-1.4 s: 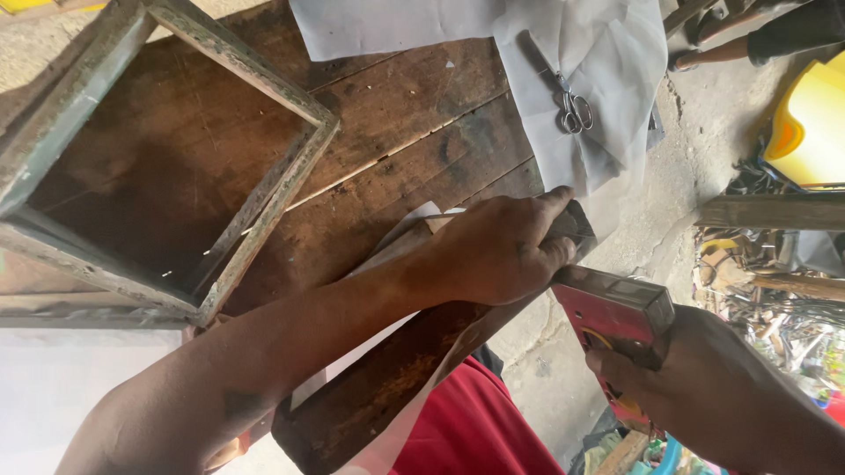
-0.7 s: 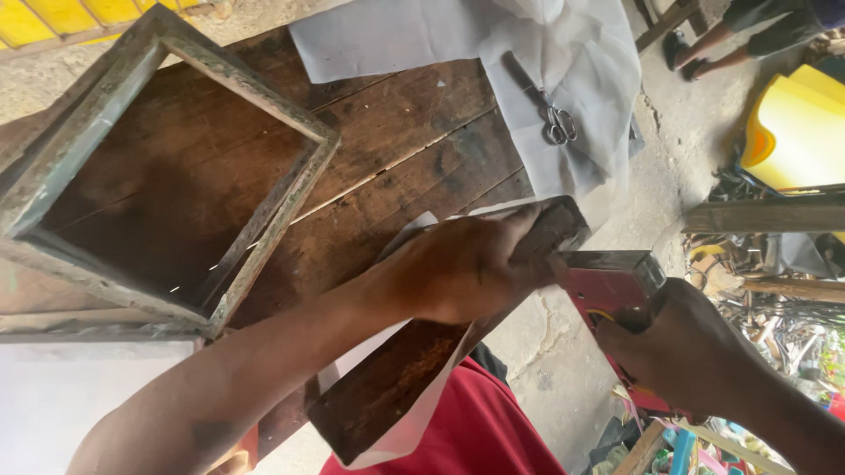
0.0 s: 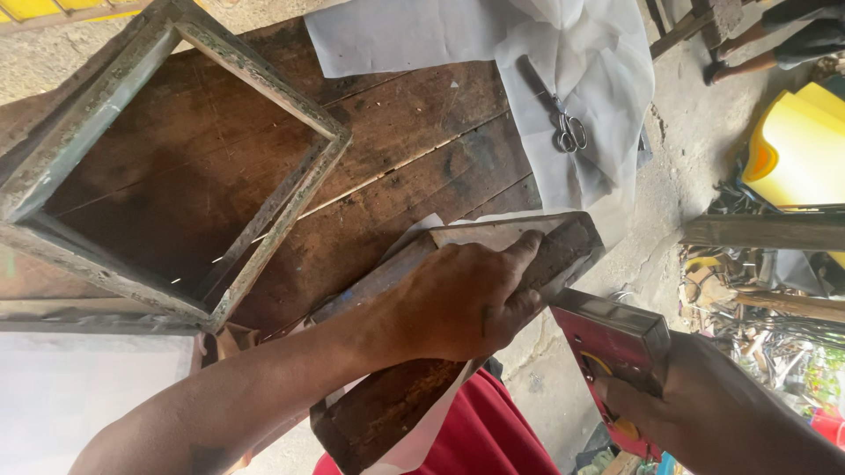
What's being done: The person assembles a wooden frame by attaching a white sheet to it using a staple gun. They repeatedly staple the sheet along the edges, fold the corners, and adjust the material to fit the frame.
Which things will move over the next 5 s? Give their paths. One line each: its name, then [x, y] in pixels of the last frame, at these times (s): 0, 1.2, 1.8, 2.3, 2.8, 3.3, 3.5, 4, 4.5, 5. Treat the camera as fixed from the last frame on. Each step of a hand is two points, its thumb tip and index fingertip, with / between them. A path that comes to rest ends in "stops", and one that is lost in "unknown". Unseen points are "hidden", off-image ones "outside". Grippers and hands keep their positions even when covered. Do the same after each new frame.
wooden frame with white mesh sheet: [442, 336] [416, 252] [400, 248] [400, 253] [410, 260] [417, 277] [420, 292] [417, 335] [425, 351] [428, 366]
red staple gun: [614, 356] [522, 304] [512, 298] [514, 292] [523, 307] [520, 306] [533, 307] [535, 338] [560, 341] [563, 344]
left hand: [535, 298]/[529, 231] [439, 259]/[427, 209] [408, 248]/[417, 202] [445, 240]/[394, 224] [451, 233]/[406, 231] [467, 259]/[431, 257] [464, 275]/[430, 280] [465, 302]/[448, 295] [466, 318]/[468, 295] [478, 323]/[479, 314]
right hand: [603, 386]/[621, 391] [511, 306]/[507, 310] [505, 304]/[505, 311] [505, 297]/[502, 292] [511, 315]/[505, 299] [506, 323]/[512, 320] [512, 330]/[516, 325] [516, 376]/[535, 360] [544, 381]/[563, 367] [554, 381]/[579, 380]

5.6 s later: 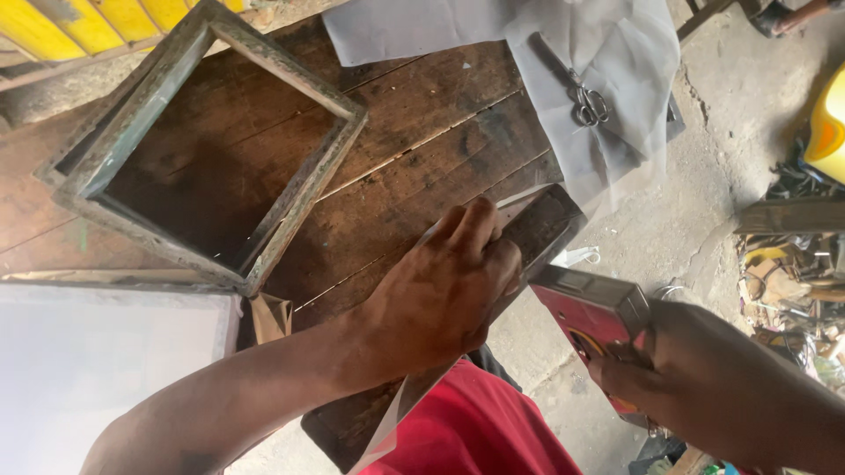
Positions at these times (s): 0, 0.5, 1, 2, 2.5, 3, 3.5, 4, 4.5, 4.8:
wooden frame with white mesh sheet: [442, 327] [447, 329] [453, 336] [440, 314] [438, 266] [414, 253] [471, 206] [492, 227] [477, 227] [474, 222]
red staple gun: [597, 330] [583, 332] [586, 352] [600, 346] [601, 213] [607, 351] stops
left hand: [492, 293]/[495, 272] [506, 285]/[501, 282] [518, 286]/[501, 289] [498, 268]/[496, 263] [418, 369]/[445, 253] [340, 394]/[314, 321] [387, 359]/[367, 340] [408, 315]/[390, 307] [403, 312]/[387, 304] [424, 301]/[404, 268]
right hand: [592, 361]/[621, 377] [574, 373]/[581, 351] [582, 393]/[586, 370] [608, 336]/[604, 335] [504, 233]/[520, 212] [508, 174]/[522, 157] [557, 149]/[522, 109] [548, 209]/[529, 137] [445, 279]/[420, 238] [433, 269]/[409, 236]

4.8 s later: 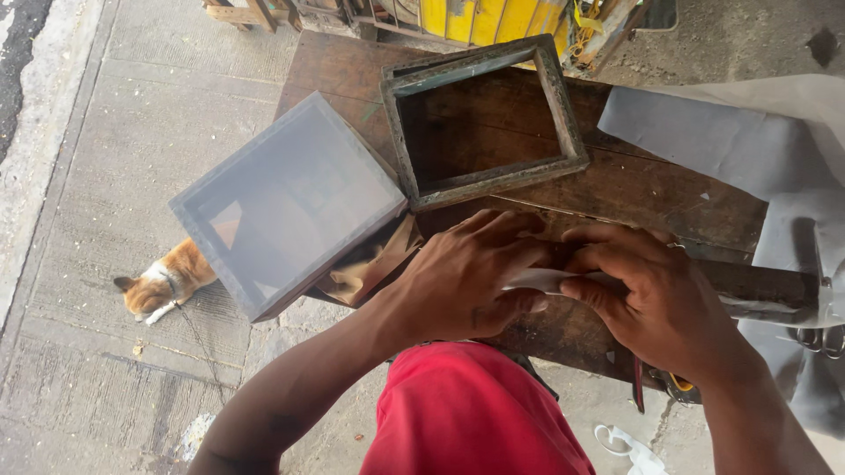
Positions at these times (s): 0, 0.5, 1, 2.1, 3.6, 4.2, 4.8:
wooden frame with white mesh sheet: [627, 280] [625, 271] [623, 271] [640, 285] [651, 296] [643, 282] [641, 300]
red staple gun: [673, 380] [673, 380] [673, 380] [673, 380] [673, 380] [685, 276] [659, 301]
left hand: [542, 295]/[550, 261] [545, 274]/[533, 252] [545, 272]/[527, 257] [561, 328]/[554, 282] [554, 311]/[516, 277] [564, 308]/[528, 283] [580, 343]/[540, 324]
right hand: [564, 290]/[567, 257] [562, 283]/[573, 263] [560, 279]/[574, 267] [560, 288]/[571, 279] [595, 396]/[658, 382] [631, 379]/[688, 351] [631, 404]/[651, 407]

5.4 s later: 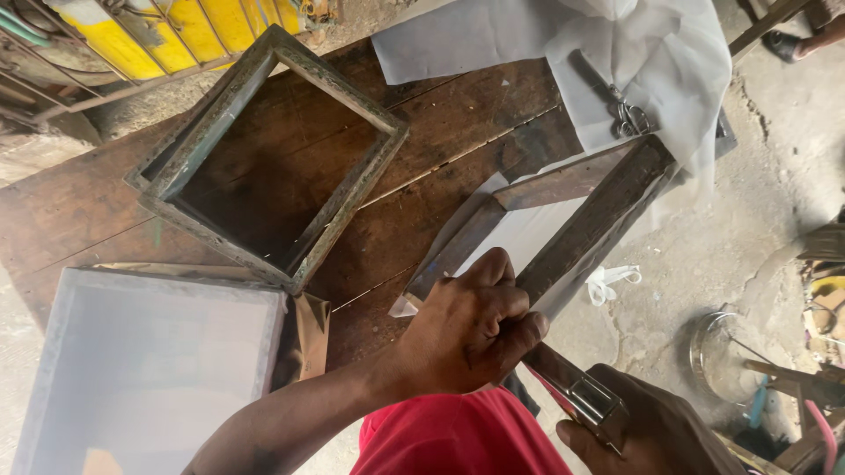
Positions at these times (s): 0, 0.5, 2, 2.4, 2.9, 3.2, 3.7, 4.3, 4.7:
wooden frame with white mesh sheet: [541, 244] [543, 244] [546, 237] [557, 236] [552, 233] [551, 231] [542, 231] stops
red staple gun: [574, 392] [572, 377] [673, 383] [688, 358] [653, 322] [652, 311] [635, 338] [622, 329] [623, 359]
left hand: [545, 327]/[524, 333] [537, 314]/[517, 326] [544, 293]/[502, 300] [552, 292]/[509, 302] [573, 288]/[537, 296] [575, 289]/[539, 298] [574, 282]/[550, 290] [574, 281]/[555, 290] [584, 289]/[569, 292]
right hand: [569, 430]/[584, 408] [580, 411]/[566, 378] [571, 385]/[588, 406] [590, 380]/[594, 362] [612, 363]/[623, 346] [617, 348]/[628, 333] [607, 378]/[626, 371] [607, 369]/[580, 324] [612, 402]/[617, 381]

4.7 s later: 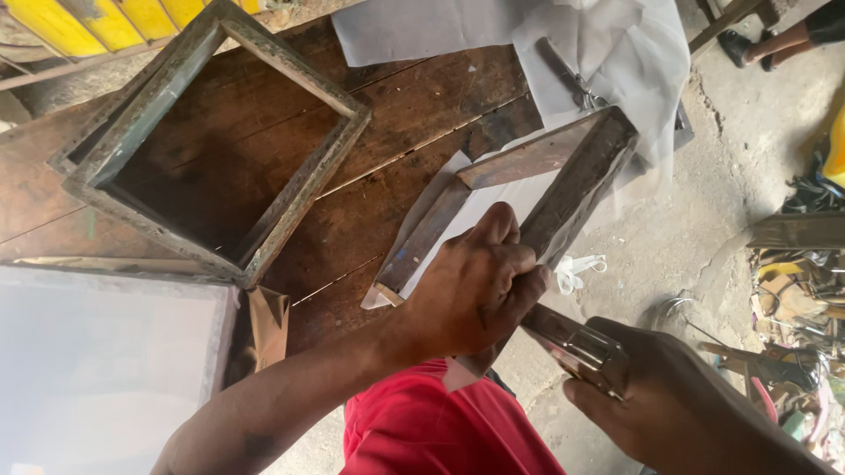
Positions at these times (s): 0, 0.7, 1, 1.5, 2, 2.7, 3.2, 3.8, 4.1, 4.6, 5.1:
wooden frame with white mesh sheet: [502, 224] [507, 219] [508, 215] [512, 214] [535, 228] [525, 217] [524, 218] [505, 222] [514, 226] [521, 251] [527, 257]
red staple gun: [576, 350] [553, 321] [585, 338] [541, 337] [541, 358] [532, 340] [586, 173] [566, 145] [570, 147] [672, 259] [543, 408]
left hand: [544, 278]/[530, 281] [538, 264]/[520, 264] [517, 323]/[474, 286] [457, 331]/[419, 329] [459, 336]/[430, 348] [467, 347]/[427, 347] [453, 331]/[417, 338] [449, 330]/[417, 346] [448, 331]/[423, 348] [462, 323]/[422, 346] [476, 330]/[435, 359]
right hand: [573, 390]/[578, 369] [558, 363]/[545, 323] [575, 356]/[561, 313] [537, 354]/[527, 347] [527, 374]/[527, 330] [514, 355]/[511, 342] [573, 208]/[597, 207] [549, 170]/[581, 155] [550, 174]/[582, 151] [609, 298]/[631, 262] [518, 445]/[538, 414]

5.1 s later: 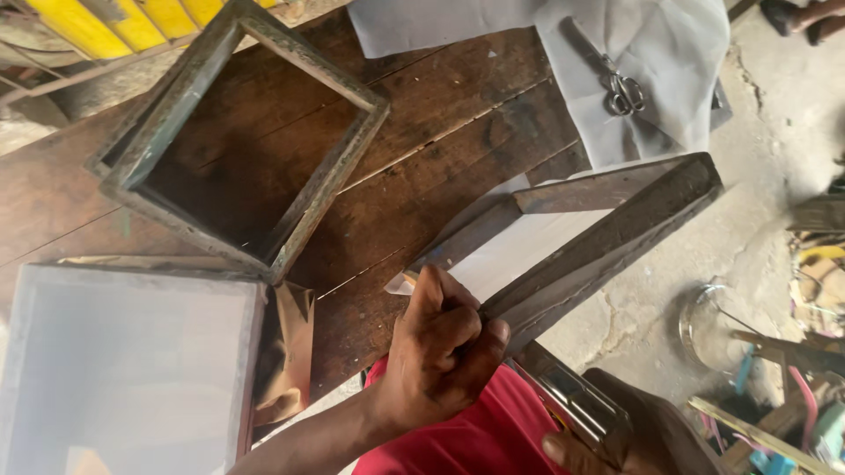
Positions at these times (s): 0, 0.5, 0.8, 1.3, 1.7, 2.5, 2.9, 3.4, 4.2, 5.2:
wooden frame with white mesh sheet: [554, 251] [547, 246] [546, 244] [557, 242] [517, 239] [470, 264] [436, 224] [448, 181] [427, 168] [482, 45]
red staple gun: [570, 400] [585, 405] [589, 399] [614, 348] [553, 236] [543, 212] [562, 245] hidden hidden hidden
left hand: [502, 325]/[462, 355] [521, 333]/[477, 363] [521, 333]/[475, 362] [481, 328]/[448, 338] [411, 321]/[420, 281] [527, 284]/[472, 216] [206, 468]/[134, 334] [216, 366]/[205, 316] [325, 287]/[171, 248] [323, 298]/[306, 286]
right hand: [545, 437]/[565, 406] [577, 437]/[568, 409] [595, 438]/[570, 387] [598, 334]/[601, 339] [539, 252]/[553, 236] [518, 238]/[535, 206] [551, 203]/[543, 174] [607, 62]/[573, 29] [532, 55]/[527, 42] [584, 9]/outside

